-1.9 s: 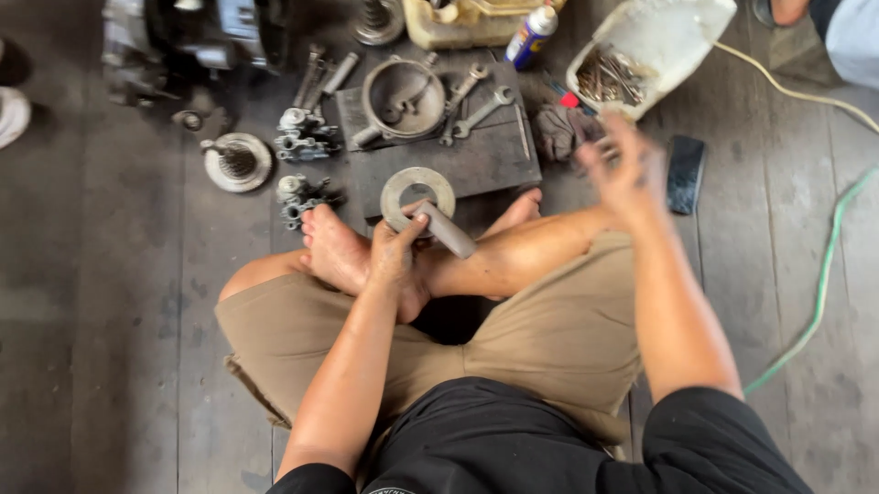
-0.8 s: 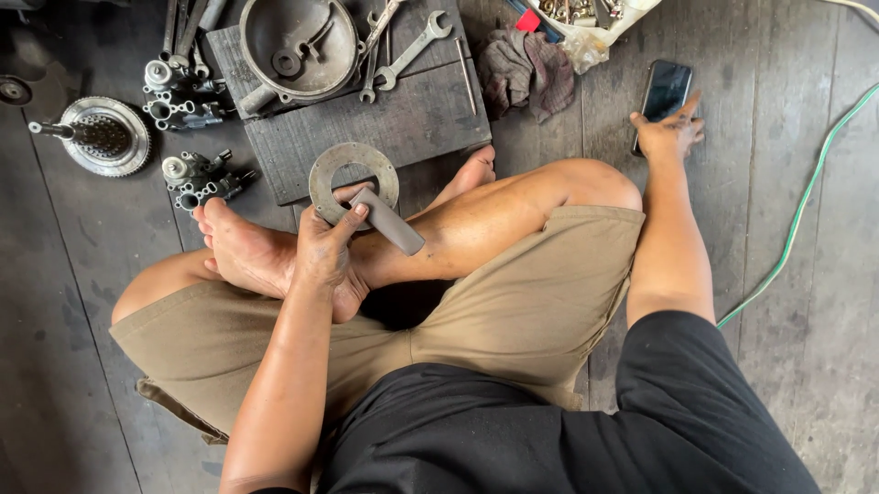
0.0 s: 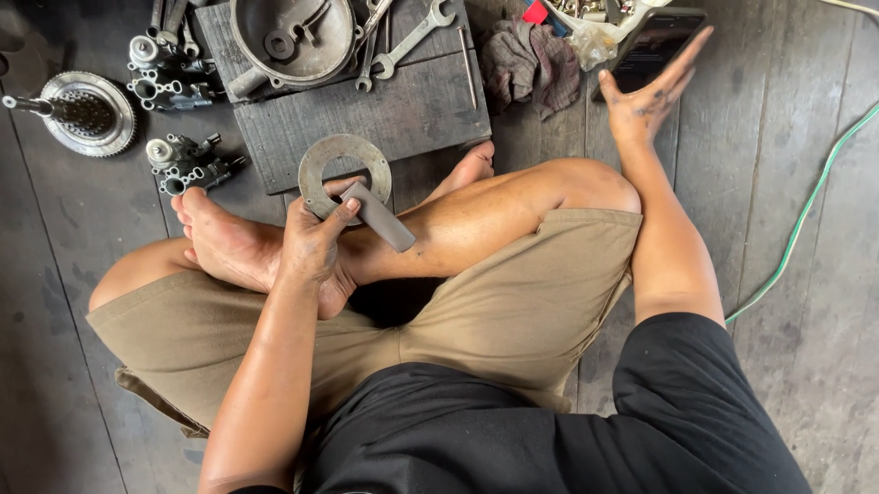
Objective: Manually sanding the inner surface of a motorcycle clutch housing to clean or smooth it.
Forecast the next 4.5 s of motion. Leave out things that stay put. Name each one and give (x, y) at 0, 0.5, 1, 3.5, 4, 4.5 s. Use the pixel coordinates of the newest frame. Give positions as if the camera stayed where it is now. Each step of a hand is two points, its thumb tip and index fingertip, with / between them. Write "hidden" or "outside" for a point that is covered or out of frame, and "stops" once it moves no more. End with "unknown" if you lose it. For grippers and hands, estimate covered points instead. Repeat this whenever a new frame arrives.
flat metal ring plate: (345, 178) (347, 174) (265, 253) (313, 305) (306, 297) (316, 290)
folded gray sandpaper: (379, 217) (380, 213) (325, 279) (342, 312) (363, 262) (373, 260)
black smartphone: (650, 52) (647, 46) (568, 190) stops
left hand: (356, 207)/(358, 182) (359, 203)/(360, 178) (297, 277)/(290, 260) (232, 299)/(292, 287) (232, 288)/(289, 276) (244, 283)/(305, 253)
right hand: (598, 67)/(701, 39) (594, 72)/(693, 39) (410, 286)/(395, 234) (365, 324)/(335, 305) (385, 290)/(367, 270) (384, 292)/(357, 268)

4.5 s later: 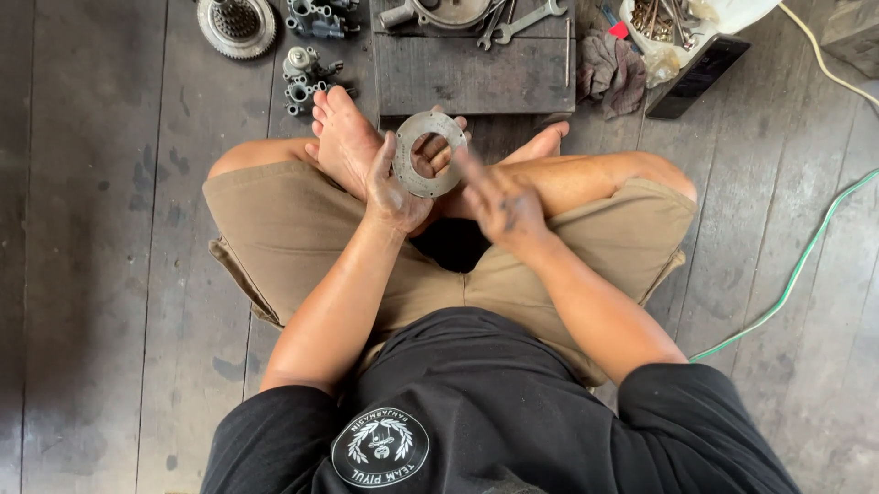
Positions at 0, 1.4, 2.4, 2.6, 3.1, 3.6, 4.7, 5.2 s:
flat metal ring plate: (430, 154) (451, 171) (460, 164) (458, 170) (468, 170) (462, 171) (458, 177) (457, 189)
folded gray sandpaper: (466, 165) (471, 151) (451, 152) (456, 143) (458, 146) (453, 154) (464, 144) (465, 146)
left hand: (379, 125)/(434, 117) (415, 135)/(461, 143) (422, 147)/(455, 159) (424, 156)/(449, 166) (424, 153)/(458, 160) (421, 145)/(464, 141) (425, 145)/(459, 153) (425, 163)/(457, 165)
right hand: (464, 199)/(450, 168) (472, 169)/(468, 138) (437, 235)/(442, 152) (437, 234)/(437, 148) (438, 244)/(445, 146) (437, 244)/(431, 161) (444, 253)/(429, 171) (442, 258)/(428, 179)

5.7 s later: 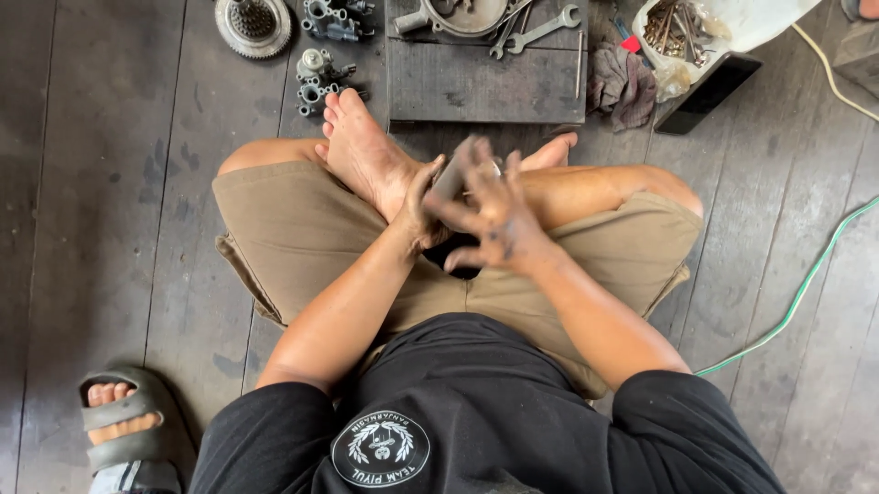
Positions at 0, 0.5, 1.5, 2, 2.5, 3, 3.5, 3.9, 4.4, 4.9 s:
flat metal ring plate: (467, 189) (456, 181) (458, 173) (452, 181) (456, 176) (461, 175) (462, 180) (458, 174) (462, 183) (462, 194)
folded gray sandpaper: (455, 173) (464, 148) (468, 144) (471, 149) (461, 155) (450, 179) (460, 156) (445, 181) (439, 190) (469, 148)
left hand: (441, 145)/(474, 161) (419, 154)/(456, 163) (414, 161)/(456, 155) (412, 156)/(454, 156) (414, 168)/(457, 158) (422, 167)/(459, 158) (425, 169)/(461, 167) (419, 165)/(462, 162) (422, 159)/(466, 167) (421, 158)/(449, 183)
right hand: (447, 265)/(430, 192) (438, 254)/(430, 166) (443, 247)/(456, 148) (446, 242)/(458, 150) (445, 252)/(445, 164) (453, 264)/(441, 181) (455, 256)/(444, 170) (455, 274)/(437, 178) (458, 277)/(432, 192) (468, 239)/(461, 144)

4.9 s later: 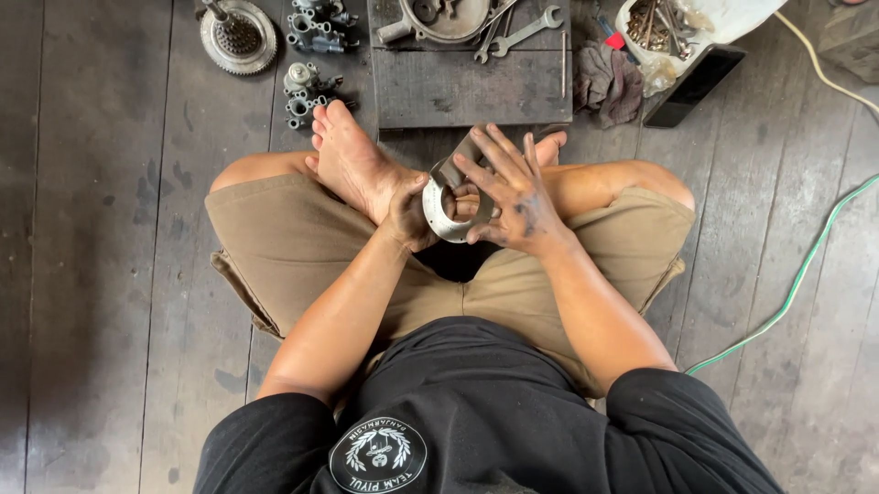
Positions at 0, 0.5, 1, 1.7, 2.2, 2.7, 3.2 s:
flat metal ring plate: (457, 203) (453, 183) (451, 174) (457, 181) stops
folded gray sandpaper: (461, 159) (419, 220) (434, 186) (472, 166) (466, 160) (462, 167) (476, 165)
left hand: (416, 170)/(445, 193) (415, 165)/(456, 168) (409, 165)/(455, 164) (418, 185)/(443, 172) (407, 162)/(461, 167) (400, 166)/(457, 169) (384, 156)/(457, 152)
right hand: (463, 246)/(454, 156) (440, 306)/(409, 237) (436, 281)/(420, 198) (451, 253)/(445, 168) (450, 244)/(446, 169) (447, 249)/(444, 170) (444, 251)/(448, 161)

